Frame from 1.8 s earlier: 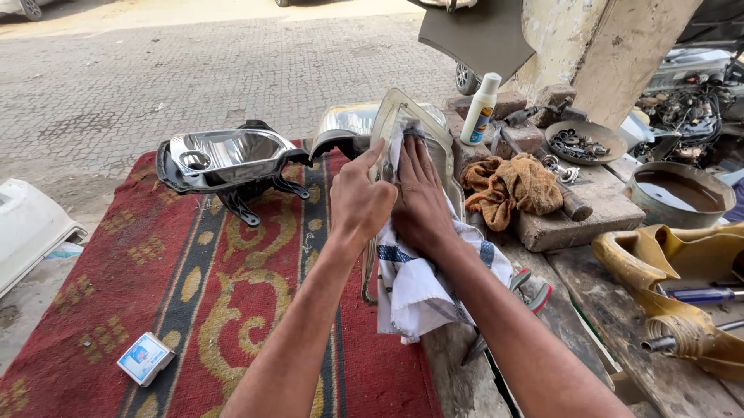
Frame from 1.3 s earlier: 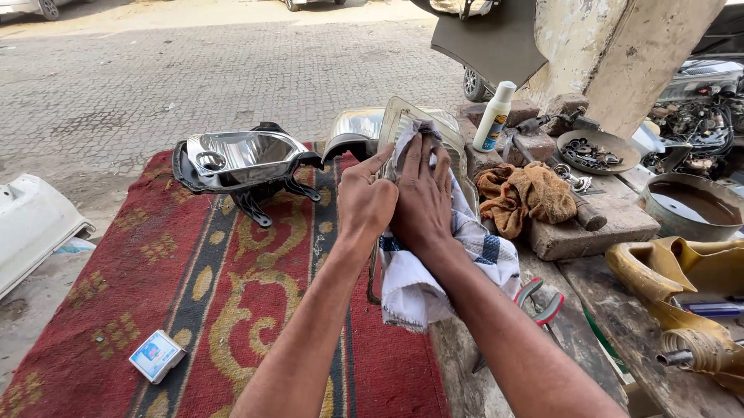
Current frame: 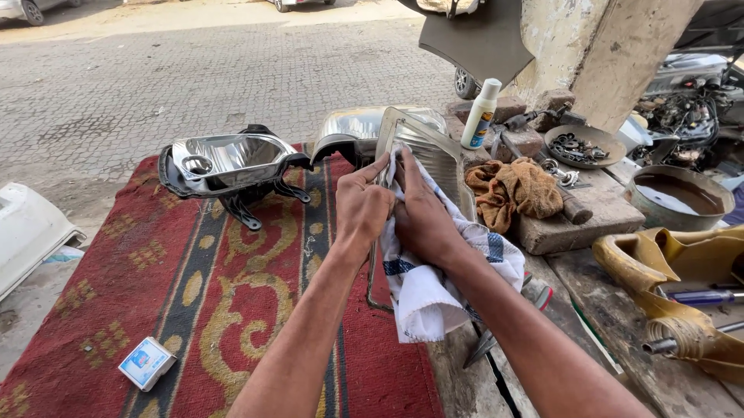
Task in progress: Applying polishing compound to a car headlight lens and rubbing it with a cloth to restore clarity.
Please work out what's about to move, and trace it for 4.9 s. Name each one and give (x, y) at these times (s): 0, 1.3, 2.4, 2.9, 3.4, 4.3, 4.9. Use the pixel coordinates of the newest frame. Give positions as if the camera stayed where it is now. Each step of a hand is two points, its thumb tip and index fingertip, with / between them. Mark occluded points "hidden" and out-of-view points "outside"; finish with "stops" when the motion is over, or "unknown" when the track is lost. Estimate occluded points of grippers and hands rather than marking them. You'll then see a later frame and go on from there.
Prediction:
clear headlight lens: (415, 207) (418, 212) (404, 192) (406, 188) (402, 192) (401, 190) (417, 204)
white cloth with blue stripes: (444, 255) (442, 260) (429, 274) (431, 284) (435, 283) (439, 290) (446, 261)
left hand: (390, 210)/(391, 152) (393, 211)/(397, 154) (382, 206)/(389, 141) (380, 205)/(389, 141) (379, 205)/(386, 141) (377, 199)/(383, 139) (393, 213)/(404, 145)
right hand: (396, 198)/(402, 142) (391, 211)/(394, 165) (392, 205)/(415, 172) (405, 220)/(413, 183) (410, 219)/(411, 177) (406, 224)/(416, 191) (408, 202)/(416, 163)

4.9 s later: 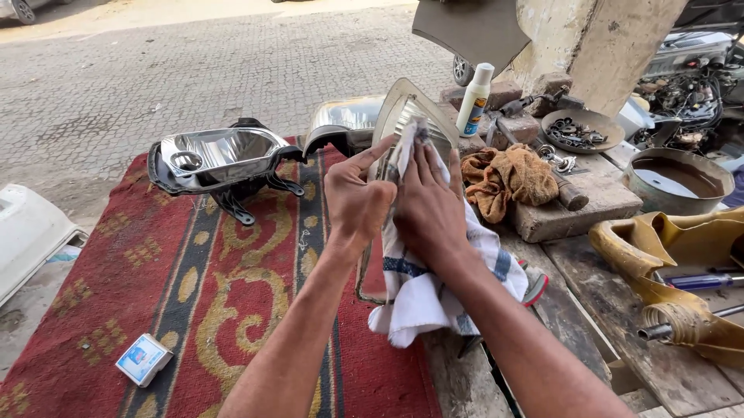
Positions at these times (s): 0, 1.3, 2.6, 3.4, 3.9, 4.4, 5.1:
clear headlight lens: (407, 193) (397, 194) (391, 186) (395, 188) (396, 182) (401, 198) (400, 199)
white cloth with blue stripes: (439, 250) (430, 246) (425, 249) (426, 242) (432, 268) (432, 235) (439, 227)
left hand: (382, 202)/(392, 133) (375, 197)/(379, 136) (371, 200)/(369, 128) (368, 195)/(371, 133) (365, 196)/(366, 129) (376, 204)/(384, 144) (374, 199)/(382, 148)
right hand: (400, 191)/(407, 151) (387, 187)/(392, 144) (372, 183)/(387, 150) (376, 177)/(385, 140) (375, 210)/(360, 172) (381, 182)/(389, 136) (381, 184)/(391, 130)

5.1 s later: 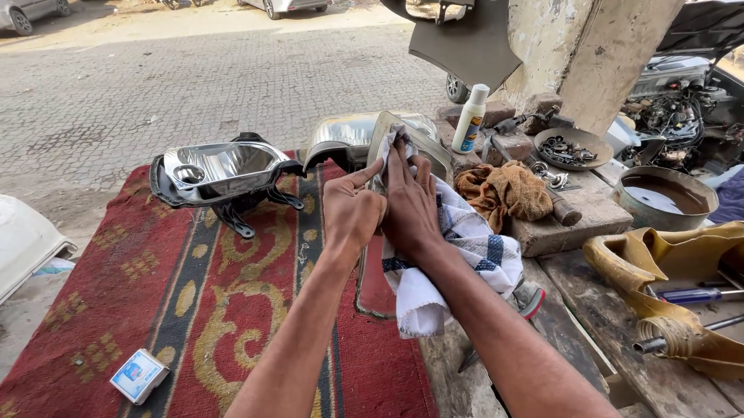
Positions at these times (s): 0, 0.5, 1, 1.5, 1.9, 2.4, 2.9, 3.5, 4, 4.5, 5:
clear headlight lens: (402, 216) (404, 220) (403, 210) (403, 214) (406, 215) (399, 210) (400, 212) (400, 207) (398, 200) (393, 199) (402, 201)
white cloth with blue stripes: (439, 244) (444, 245) (442, 244) (442, 250) (440, 254) (429, 263) (432, 267) (432, 283) (426, 289) (421, 292) (428, 269)
left hand: (377, 216)/(385, 166) (380, 218)/(387, 168) (379, 213)/(380, 156) (378, 214)/(383, 161) (379, 215)/(385, 158) (380, 219)/(394, 159) (379, 217)/(398, 157) (376, 212)/(391, 152) (369, 208)/(375, 146) (371, 214)/(381, 151) (378, 216)/(387, 154)
right hand: (382, 200)/(393, 149) (397, 207)/(387, 165) (380, 208)/(412, 159) (389, 204)/(381, 182) (395, 194)/(399, 163) (400, 199)/(416, 168) (400, 205)/(416, 170) (393, 223)/(408, 185) (374, 227)/(373, 187) (377, 231)/(397, 196) (392, 195)/(412, 168)

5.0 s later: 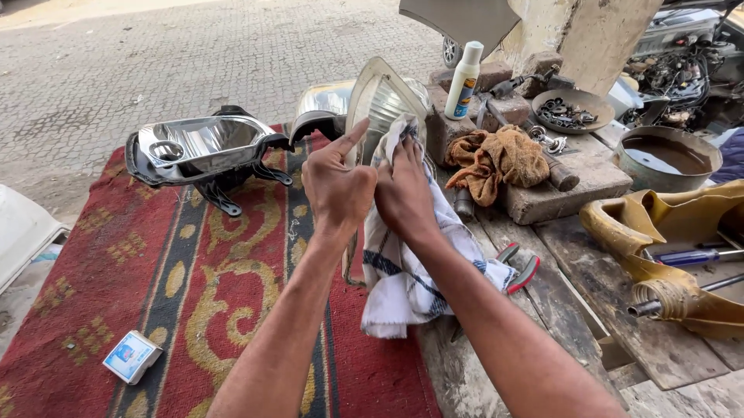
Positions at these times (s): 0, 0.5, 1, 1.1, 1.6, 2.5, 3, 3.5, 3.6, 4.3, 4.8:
clear headlight lens: (386, 172) (393, 181) (392, 179) (389, 178) (391, 191) (377, 171) (370, 162) (383, 174) (390, 180) (393, 185) (383, 178)
white cloth with blue stripes: (418, 242) (431, 264) (426, 228) (425, 222) (433, 223) (416, 286) (416, 273) (410, 252) (421, 231) (424, 257) (414, 270)
left hand: (361, 188)/(369, 121) (363, 189)/(370, 122) (368, 193)/(378, 126) (368, 193)/(377, 124) (363, 186)/(365, 127) (352, 182)/(361, 112) (348, 186)/(350, 118) (355, 185)/(360, 124) (362, 188)/(370, 126) (363, 190)/(374, 129) (350, 188)/(358, 124)
right hand: (379, 166)/(399, 138) (371, 204)/(362, 159) (386, 170)/(407, 132) (381, 169)/(396, 120) (377, 159)/(371, 122) (368, 215)/(387, 184) (367, 207)/(376, 175) (360, 192)/(360, 144) (376, 171)/(384, 130) (362, 205)/(363, 160) (355, 221)/(347, 177)

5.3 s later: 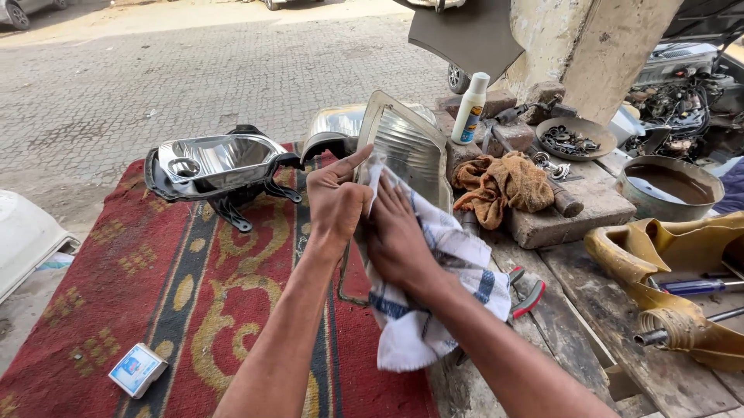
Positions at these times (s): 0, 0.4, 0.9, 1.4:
white cloth with blue stripes: (428, 272) (432, 237) (429, 235) (421, 284)
left hand: (366, 208)/(373, 149) (377, 214)/(388, 159) (374, 208)/(384, 153) (376, 210)/(390, 150)
right hand: (369, 224)/(367, 177) (382, 198)/(393, 150) (388, 187)/(402, 145) (398, 222)/(414, 222)

